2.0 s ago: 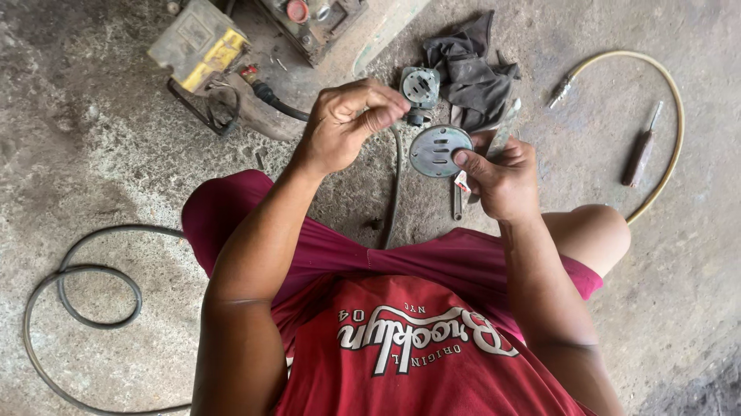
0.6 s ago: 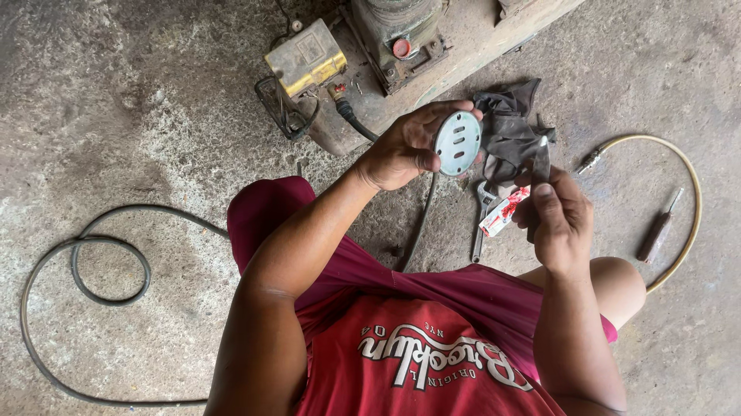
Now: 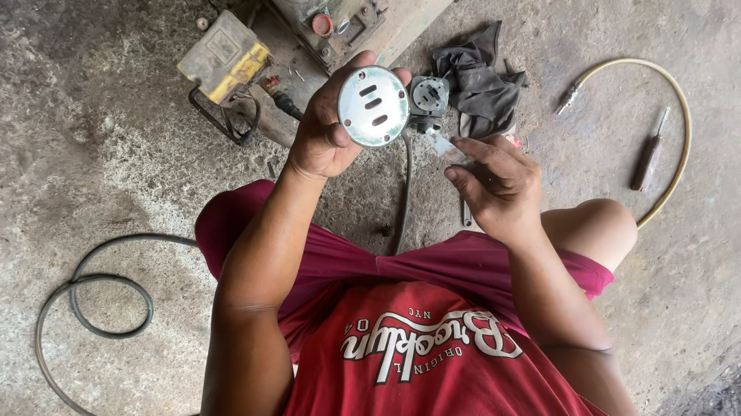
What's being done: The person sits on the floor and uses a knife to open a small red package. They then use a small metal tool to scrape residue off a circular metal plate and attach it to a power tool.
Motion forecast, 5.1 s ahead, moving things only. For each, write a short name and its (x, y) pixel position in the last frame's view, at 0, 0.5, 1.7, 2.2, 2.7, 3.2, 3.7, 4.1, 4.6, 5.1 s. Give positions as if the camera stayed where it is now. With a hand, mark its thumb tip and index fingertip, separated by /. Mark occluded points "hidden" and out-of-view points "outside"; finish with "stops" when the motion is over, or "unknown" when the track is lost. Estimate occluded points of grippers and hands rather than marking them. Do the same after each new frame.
round slotted metal plate: (373, 106) (373, 113) (372, 111) (370, 114) (371, 115) (372, 116) (371, 116) (367, 117) stops
small metal knife blade: (449, 149) (435, 153) (435, 143) (432, 150) (434, 149) (435, 150) (435, 150) (431, 153) stops
left hand: (342, 143)/(369, 59) (337, 140)/(376, 63) (330, 129)/(379, 66) (329, 130)/(381, 65) (329, 132)/(381, 63) (330, 130)/(380, 67) (332, 131)/(380, 63) (325, 133)/(376, 62) stops
right hand: (451, 171)/(458, 144) (444, 173)/(444, 153) (441, 157)/(439, 144) (442, 164)/(438, 150) (446, 162)/(441, 149) (449, 162)/(444, 150) (449, 162)/(444, 150) (446, 165)/(441, 152) stops

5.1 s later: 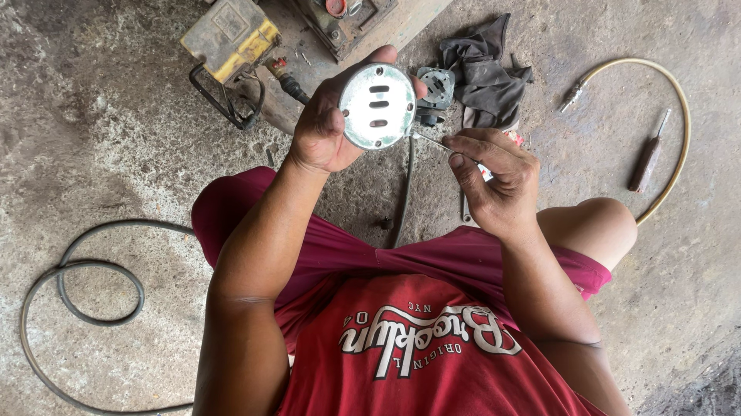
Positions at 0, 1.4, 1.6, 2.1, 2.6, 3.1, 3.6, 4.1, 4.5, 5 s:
round slotted metal plate: (377, 106) (372, 122) (373, 115) (374, 111) (374, 102) stops
small metal knife blade: (440, 146) (432, 157) (433, 151) (434, 144) (426, 150) (429, 143) (406, 155) (426, 147) (436, 139) (435, 143)
left hand: (335, 121)/(392, 52) (334, 147)/(379, 78) (335, 137)/(381, 67) (337, 132)/(382, 64) (335, 121)/(382, 53) (337, 119)/(380, 49) (336, 115)/(375, 46) (325, 100)/(381, 46) (323, 103)/(391, 56) (325, 97)/(390, 51)
right hand: (454, 157)/(449, 144) (450, 165)/(444, 154) (449, 161)/(443, 148) (450, 156)/(444, 143) (440, 158)/(434, 145) (439, 156)/(433, 141) (429, 168)/(419, 150) (442, 163)/(433, 144) (447, 155)/(443, 135) (446, 160)/(440, 140)

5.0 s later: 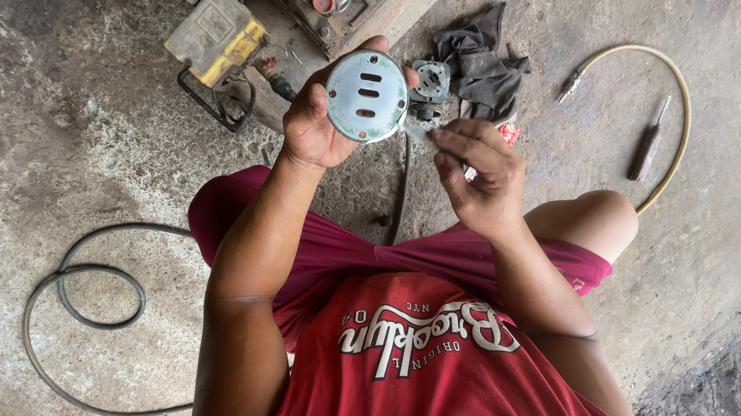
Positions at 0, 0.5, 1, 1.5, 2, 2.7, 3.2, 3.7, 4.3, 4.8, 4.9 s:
round slotted metal plate: (367, 96) (367, 94) (364, 88) (362, 100) (362, 100) (366, 104) (369, 107) (374, 110) stops
small metal knife blade: (430, 141) (417, 149) (423, 130) (431, 139) (433, 133) (437, 136) (442, 128) (440, 129) (444, 137) (449, 127) (450, 126)
left hand: (316, 99)/(382, 49) (314, 94)/(382, 48) (304, 74)/(379, 46) (299, 82)/(386, 59) (304, 80)/(388, 60) (309, 77)/(392, 66) (315, 79)/(396, 71) (321, 78)/(402, 72) (322, 79)/(403, 75) (326, 80)/(408, 72) (328, 82)/(407, 76)
right hand: (441, 158)/(435, 138) (435, 165)/(427, 146) (437, 147)/(428, 135) (449, 156)/(439, 137) (442, 154)/(443, 130) (448, 152)/(441, 135) (451, 147)/(450, 127) (450, 150)/(446, 131) (463, 152)/(452, 133) (463, 144)/(454, 125) (464, 142)/(454, 123)

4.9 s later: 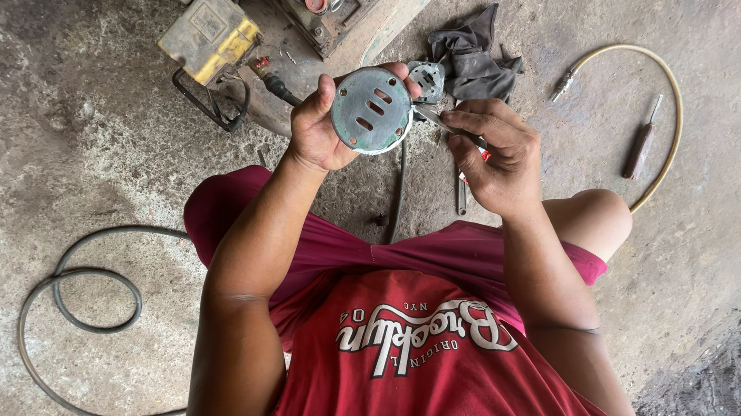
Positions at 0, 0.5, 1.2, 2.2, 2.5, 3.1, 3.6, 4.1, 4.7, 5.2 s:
round slotted metal plate: (372, 110) (374, 113) (411, 139) (413, 122) (411, 122) (409, 119) (411, 119) (414, 125) (440, 147) (473, 196)
small metal knife blade: (442, 122) (444, 118) (480, 112) (473, 145) (464, 144) (469, 146) (467, 153) (475, 140) (546, 157) (508, 152)
left hand: (320, 79)/(399, 74) (324, 79)/(402, 74) (374, 98)/(436, 106) (404, 102)/(407, 98) (402, 101)/(409, 100) (401, 99)/(407, 96) (401, 99)/(406, 98) (406, 105)/(411, 101) (435, 132)/(439, 130) (480, 183)/(476, 180)
right hand: (456, 138)/(447, 119) (460, 137)/(455, 115) (448, 126)/(451, 104) (483, 156)/(478, 145) (475, 160)/(469, 139) (486, 159)/(477, 141) (478, 168)/(474, 148) (482, 156)/(480, 135) (555, 165)/(547, 151) (516, 160)/(509, 150)

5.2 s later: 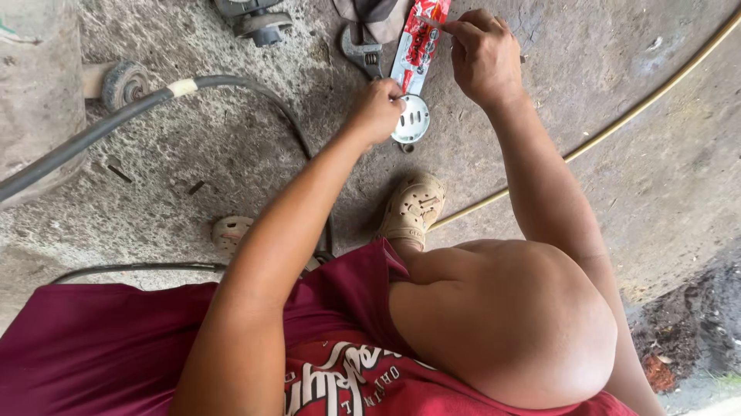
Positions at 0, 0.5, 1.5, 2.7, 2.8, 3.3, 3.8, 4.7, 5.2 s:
round slotted metal plate: (408, 119) (411, 116) (356, 91) (353, 96) (355, 98) (362, 110) (359, 110) (400, 124) (409, 130)
small metal knife blade: (441, 25) (440, 22) (420, 100) (427, 99) (422, 99) (429, 97) (429, 107) (467, 41) (449, 23)
left hand: (412, 96)/(406, 91) (415, 92)/(407, 90) (344, 66)/(349, 62) (344, 71)/(347, 65) (347, 74)/(350, 68) (358, 87)/(361, 83) (356, 87)/(359, 83) (405, 101)/(404, 97) (412, 102)/(414, 96)
right hand: (458, 35)/(441, 20) (461, 27)/(449, 20) (436, 112)/(432, 98) (446, 110)/(438, 92) (447, 112)/(438, 93) (451, 104)/(443, 89) (459, 114)/(443, 98) (479, 39)/(467, 28) (457, 20)/(443, 0)

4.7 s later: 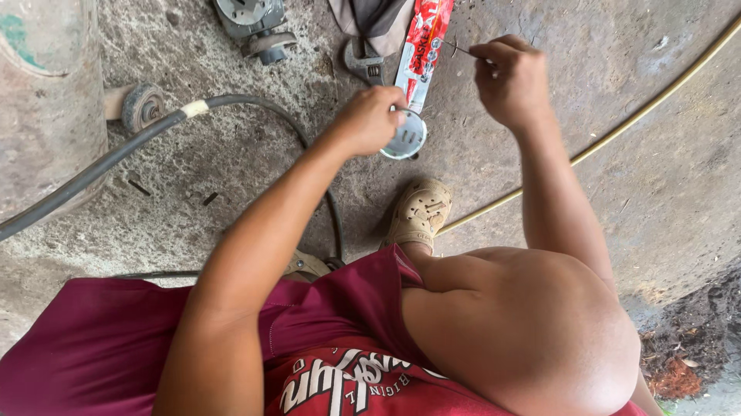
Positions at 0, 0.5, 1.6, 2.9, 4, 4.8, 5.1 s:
round slotted metal plate: (403, 133) (413, 138) (359, 127) (360, 131) (370, 143) (362, 100) (357, 101)
small metal knife blade: (465, 51) (447, 35) (416, 119) (426, 119) (428, 90) (443, 101) (423, 108)
left hand: (407, 111)/(407, 107) (414, 111)/(417, 105) (367, 109)/(367, 101) (372, 116)/(375, 107) (377, 131)/(404, 25) (361, 106)/(361, 77) (352, 106)/(362, 85)
right hand: (477, 49)/(465, 38) (455, 31)/(440, 13) (440, 127)/(427, 112) (451, 124)/(439, 109) (396, 128)/(395, 90) (455, 107)/(448, 97) (439, 119)/(433, 102)

